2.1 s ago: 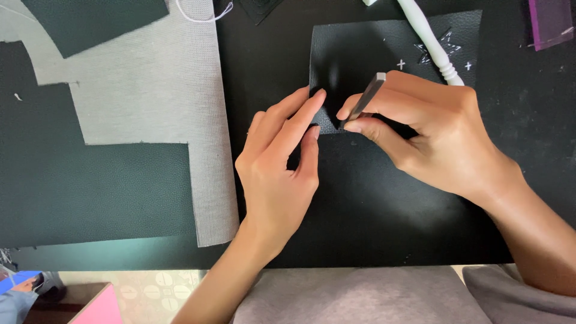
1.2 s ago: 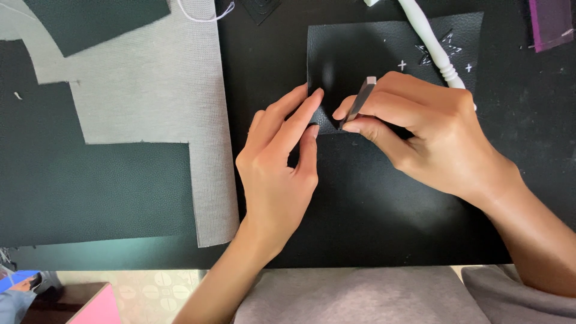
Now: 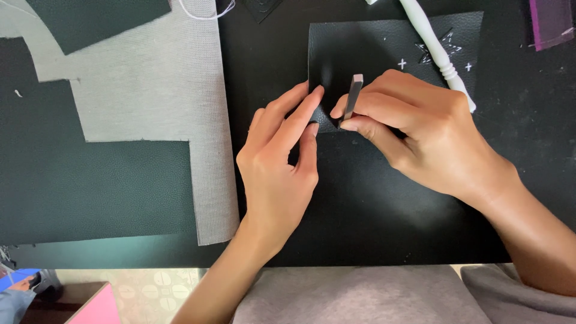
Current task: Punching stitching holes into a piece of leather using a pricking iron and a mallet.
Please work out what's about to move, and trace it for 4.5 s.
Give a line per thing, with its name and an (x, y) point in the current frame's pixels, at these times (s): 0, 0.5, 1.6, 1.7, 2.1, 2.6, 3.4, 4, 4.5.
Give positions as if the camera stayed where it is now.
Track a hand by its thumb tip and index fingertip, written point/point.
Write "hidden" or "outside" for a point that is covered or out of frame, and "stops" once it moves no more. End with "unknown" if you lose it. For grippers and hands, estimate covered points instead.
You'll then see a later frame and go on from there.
metal pricking iron: (351, 101) (356, 99) (360, 97) (360, 98) (399, 69) (453, 62) (441, 70) (402, 112) (417, 87)
black leather piece with stitched stars: (392, 67) (392, 67) (393, 67) (393, 67) (388, 67) (384, 74) (386, 72) (385, 75) (440, 102)
left hand: (306, 122)/(318, 91) (306, 122)/(318, 91) (305, 122)/(317, 91) (306, 121)/(319, 92) (307, 125)/(321, 92) (317, 127)/(328, 98) (324, 133)/(328, 94) (306, 140)/(322, 90) (297, 128)/(310, 103)
right hand: (347, 119)/(342, 111) (348, 119)/(344, 117) (351, 115)/(351, 117) (352, 114)/(347, 115) (367, 100)/(368, 104) (400, 99)/(402, 88) (386, 106)/(388, 100) (360, 119)/(363, 119) (366, 114)/(387, 85)

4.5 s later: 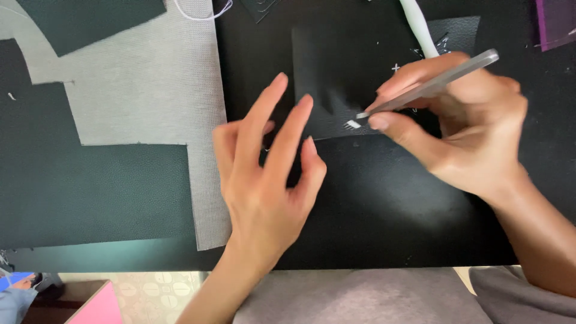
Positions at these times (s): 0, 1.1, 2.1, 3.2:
metal pricking iron: (421, 90) (539, 258) (506, 255) (503, 136)
left hand: (297, 132)/(310, 107) (421, 214)/(433, 190) (423, 215)/(436, 195) (337, 160)/(331, 133)
right hand: (368, 117)/(390, 89) (524, 241)/(542, 261) (488, 239)/(504, 243) (529, 140)/(512, 161)

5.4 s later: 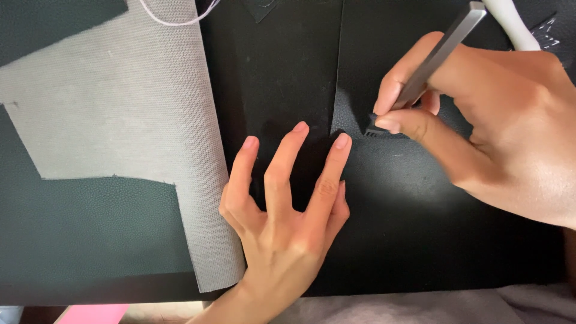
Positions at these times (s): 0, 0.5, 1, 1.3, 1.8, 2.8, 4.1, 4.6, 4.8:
metal pricking iron: hidden hidden (420, 89) (419, 104) (410, 87) (437, 85) (430, 90) (415, 97) (417, 97)
left hand: (330, 174)/(344, 142) (324, 172)/(344, 140) (323, 171)/(343, 143) (322, 172)/(344, 143) (325, 178)/(347, 148) (316, 177)/(350, 142) stops

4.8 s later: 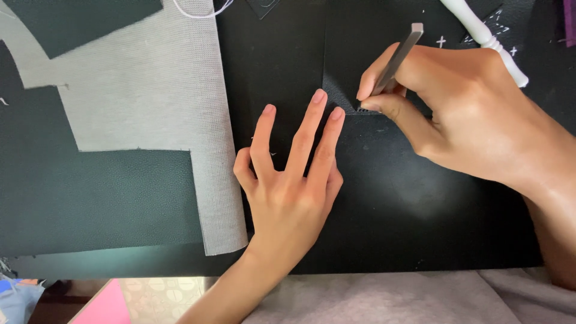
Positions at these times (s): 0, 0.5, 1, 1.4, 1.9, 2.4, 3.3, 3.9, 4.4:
metal pricking iron: (389, 69) (391, 71) (385, 79) (390, 96) (399, 91) (391, 97) (389, 104) (394, 97) (385, 108)
white mallet: (469, 19) (469, 19) (469, 19) (469, 19) (536, 26) outside outside outside outside
left hand: (310, 146)/(337, 111) (309, 145)/(337, 111) (369, 126)/(354, 77) (391, 91)/(395, 93) (394, 100)/(391, 102) (389, 109)/(385, 107) (388, 111)/(381, 106) (390, 114)/(382, 111) (310, 116)/(328, 103)
right hand: (368, 96)/(372, 91) (368, 95)/(375, 90) (381, 98)/(371, 99) (454, 66)/outside outside outside outside outside (360, 142)/(366, 103)

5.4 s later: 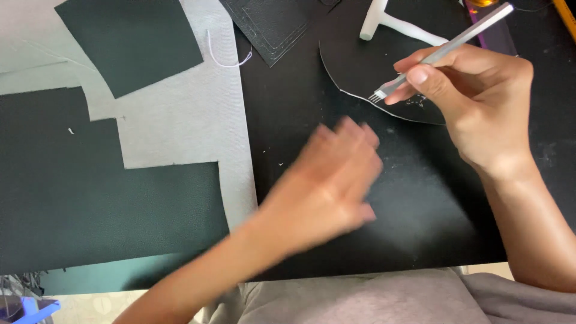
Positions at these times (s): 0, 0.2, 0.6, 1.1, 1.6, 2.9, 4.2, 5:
metal pricking iron: (439, 54) (419, 74) (381, 96) (375, 81) (366, 87) (364, 94) (371, 116) (364, 114)
white mallet: (409, 31) (409, 31) (409, 31) (409, 31) (409, 31) (409, 31) (410, 33) (424, 95)
left hand: (368, 209)/(368, 158) (387, 226)/(385, 207) (330, 160)/(332, 126) (329, 154)/(330, 124) (328, 152)/(329, 122) (328, 151)/(329, 122) (376, 124)/(368, 119) (369, 122)/(360, 120)
right hand: (408, 66)/(404, 75) (385, 96)/(386, 92) (358, 116)/(360, 116) (359, 107)/(369, 118) (356, 109)/(370, 122) (355, 109)/(357, 117) (451, 40)/(455, 44) (526, 147)/(518, 145)

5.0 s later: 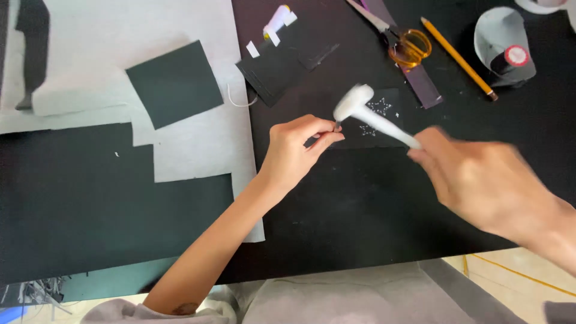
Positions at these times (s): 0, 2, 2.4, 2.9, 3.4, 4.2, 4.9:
metal pricking iron: (337, 131) (334, 131) (333, 129) (338, 126) (355, 114) (340, 121) (340, 121)
white mallet: (378, 121) (404, 105) (432, 48) (364, 96) stops
left hand: (341, 137)/(334, 135) (338, 138)/(335, 132) (332, 147)/(330, 136) (324, 143)/(326, 143) (308, 144)/(315, 148) (313, 141)/(315, 146) (313, 141)/(313, 149)
right hand: (450, 151)/(445, 150) (456, 164)/(459, 167) (447, 92)/(442, 89) (329, 143)/(328, 136) (341, 128)/(344, 131) (334, 133)/(332, 134) (334, 134)/(333, 133)

